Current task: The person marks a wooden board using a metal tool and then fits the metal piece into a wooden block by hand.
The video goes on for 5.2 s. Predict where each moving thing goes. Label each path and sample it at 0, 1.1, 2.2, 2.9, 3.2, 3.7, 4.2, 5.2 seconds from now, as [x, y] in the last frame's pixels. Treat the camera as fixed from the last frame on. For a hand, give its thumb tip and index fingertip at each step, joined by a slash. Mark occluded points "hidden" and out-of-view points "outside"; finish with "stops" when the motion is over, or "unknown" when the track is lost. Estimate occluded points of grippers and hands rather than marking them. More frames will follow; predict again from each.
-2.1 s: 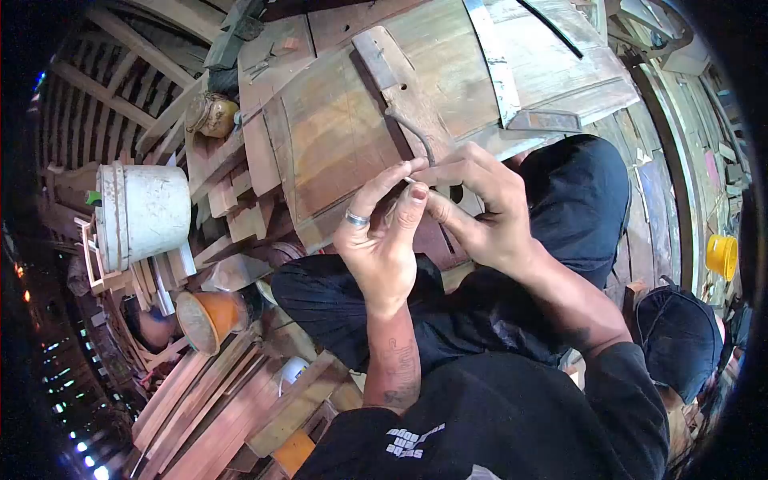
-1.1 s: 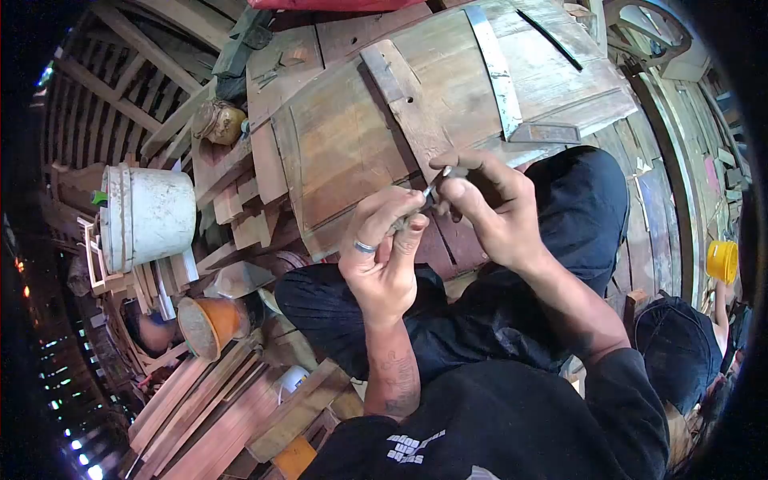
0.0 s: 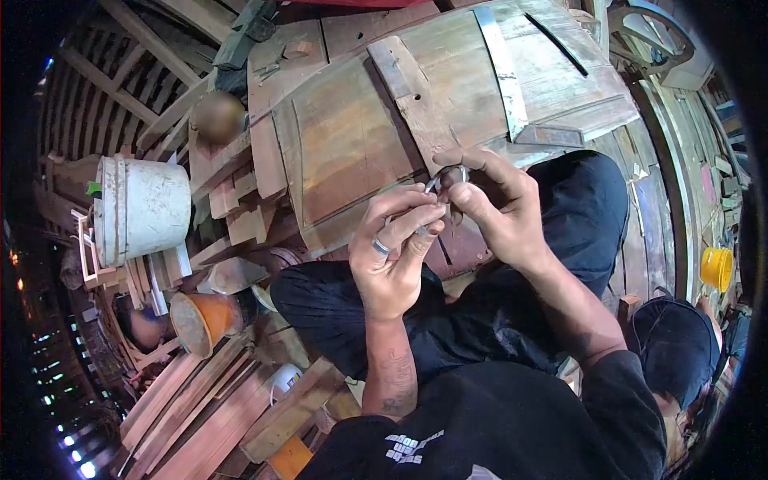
bent U-shaped metal rod: [444, 176] [430, 188] [403, 194] [357, 144] [361, 158] [360, 170] [393, 161] [382, 150]
wooden block wrapped with sandpaper: [419, 108] [419, 108] [419, 108] [430, 125] [476, 127] [422, 164] [441, 160] [443, 139]
left hand: [442, 225]/[439, 206] [383, 204]/[381, 177] [420, 224]/[406, 204] [353, 161]/[350, 153] [358, 175]/[356, 168] [355, 187]/[350, 167] [375, 172]/[372, 158] [378, 170]/[373, 159]
right hand: [453, 182]/[440, 160] [441, 192]/[424, 159] [416, 222]/[422, 209] [444, 174]/[453, 114] [489, 202]/[494, 164] [437, 229]/[446, 170] [448, 200]/[453, 157] [454, 198]/[457, 149]

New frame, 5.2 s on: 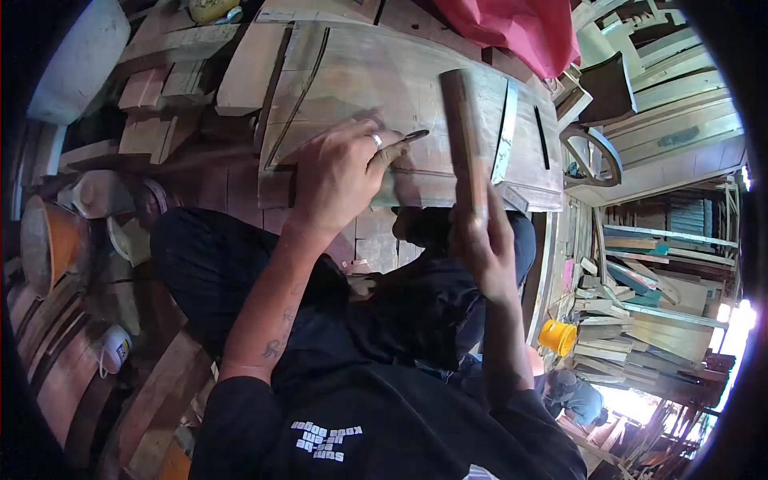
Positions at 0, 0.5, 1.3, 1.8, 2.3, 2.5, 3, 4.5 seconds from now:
bent U-shaped metal rod: [412, 137] [413, 137] [411, 137] [409, 138] [391, 141] [412, 136] [414, 137] [399, 140]
wooden block wrapped with sandpaper: [469, 162] [456, 164] [445, 161] [442, 156] [430, 159] [464, 152] [467, 180] [434, 183]
left hand: [397, 151]/[393, 138] [391, 151]/[393, 140] [388, 150]/[392, 140] [392, 146]/[388, 135] [380, 146]/[385, 132] [384, 149]/[393, 136] [394, 145]/[397, 117] [393, 150]/[392, 139]
right hand: [472, 212]/[469, 174] [441, 216]/[473, 160] [445, 205]/[463, 150] [439, 201]/[453, 160] [435, 211]/[443, 160] [464, 203]/[471, 157] [470, 231]/[488, 183] [426, 240]/[443, 192]

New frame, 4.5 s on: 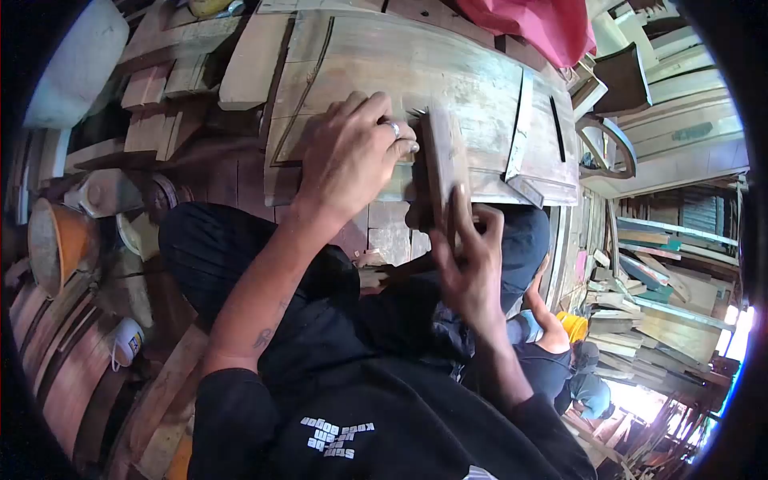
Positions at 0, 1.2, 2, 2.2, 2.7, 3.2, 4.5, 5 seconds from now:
bent U-shaped metal rod: [410, 132] [421, 136] [423, 143] [417, 144] [388, 198] [380, 193] [387, 190] [379, 185]
wooden block wrapped with sandpaper: [448, 178] [467, 174] [457, 199] [454, 206] [437, 211] [423, 220] [420, 221] [416, 209]
left hand: [405, 143]/[403, 132] [406, 153]/[404, 145] [406, 141]/[400, 138] [405, 156]/[405, 147] [383, 220]/[380, 212] [372, 214]/[372, 211] [393, 215]/[389, 201] [377, 200]/[371, 204]
right hand: [439, 235]/[457, 187] [478, 204]/[499, 169] [462, 218]/[458, 191] [448, 231]/[451, 203] [453, 236]/[451, 197] [450, 238]/[420, 213] [425, 263]/[431, 210] [426, 254]/[424, 205]

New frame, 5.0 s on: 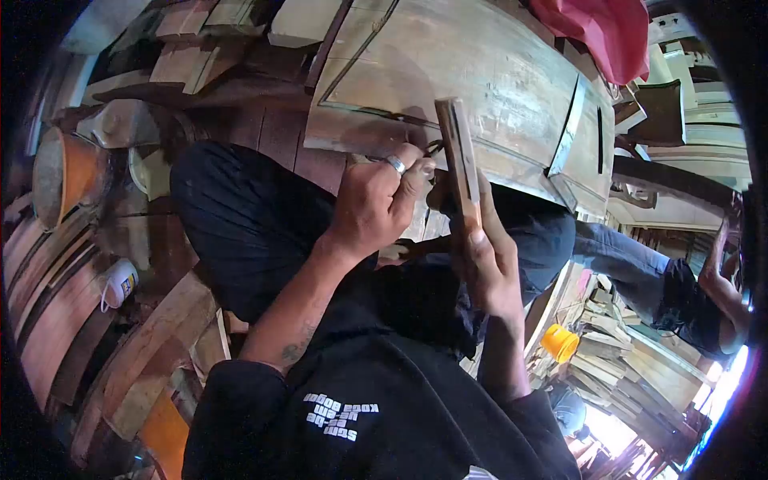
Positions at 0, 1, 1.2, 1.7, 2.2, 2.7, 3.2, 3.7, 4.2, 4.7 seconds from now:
bent U-shaped metal rod: [432, 149] [433, 156] [422, 158] [428, 156] [429, 156] [432, 155] [432, 154] [417, 156] stops
wooden block wrapped with sandpaper: [463, 182] [464, 198] [456, 197] [461, 187] [465, 188] [468, 185] [466, 178] [461, 192] [449, 198] [540, 189]
left hand: [429, 163]/[419, 167] [428, 175]/[424, 173] [425, 192]/[419, 179] [421, 173]/[418, 168] [420, 178]/[409, 183] [428, 180]/[421, 178] [428, 175]/[424, 171] [430, 186]/[419, 176] [422, 189]/[420, 180] [405, 170]/[407, 181]
right hand: [469, 230]/[469, 181] [455, 235]/[482, 178] [457, 233]/[483, 176] [466, 224]/[478, 164] [467, 223]/[475, 164] [477, 220]/[478, 165] [470, 211]/[477, 161] [473, 238]/[484, 166] [462, 244]/[471, 173] [543, 207]/[522, 193]

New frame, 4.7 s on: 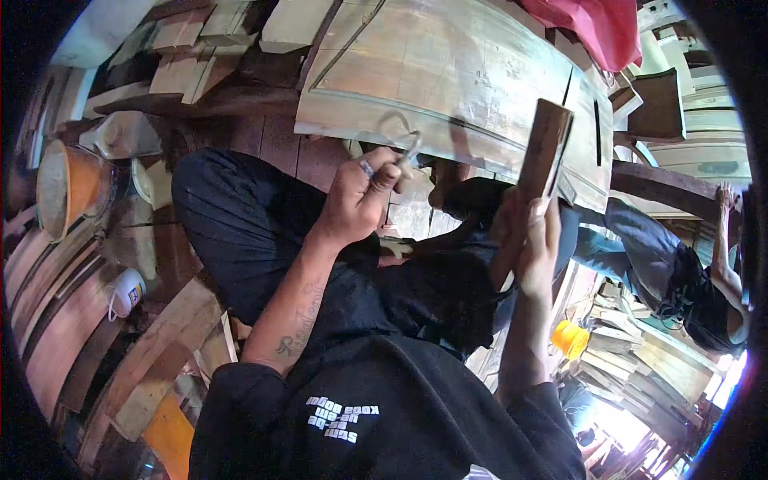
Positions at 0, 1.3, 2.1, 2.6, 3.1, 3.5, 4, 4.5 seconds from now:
wooden block wrapped with sandpaper: [536, 180] [420, 165] [427, 165] [418, 174] [423, 171] [413, 176] [416, 168] [443, 159]
left hand: [397, 167]/[401, 179] [393, 161]/[393, 159] [391, 163]/[393, 147] [391, 170]/[390, 151] [390, 168]/[393, 144] [384, 171]/[383, 151] [384, 165]/[382, 158] [390, 167]/[391, 155]
right hand: [540, 197]/[519, 185] [412, 205]/[444, 140] [421, 212]/[446, 146] [417, 226]/[435, 159] [420, 219]/[442, 155] [419, 229]/[438, 162] [422, 217]/[440, 150] [436, 202]/[464, 142]

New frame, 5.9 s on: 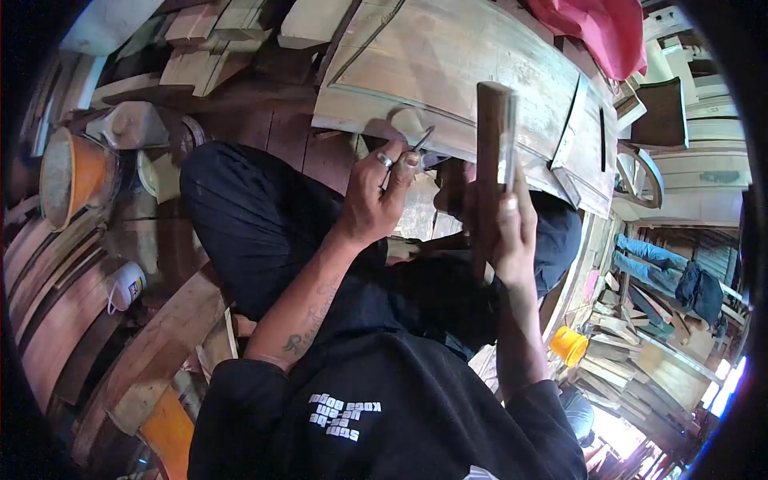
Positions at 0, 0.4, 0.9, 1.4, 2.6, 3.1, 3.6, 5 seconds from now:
wooden block wrapped with sandpaper: [493, 174] [469, 191] [440, 152] [430, 169] [428, 172] [424, 163] [485, 157] [431, 152]
right hand: [510, 192]/[496, 148] [491, 183]/[455, 170] [429, 201]/[462, 134] [419, 227]/[440, 161] [432, 228]/[451, 146] [422, 217]/[445, 141] [461, 196]/[491, 143] [413, 197]/[455, 140]

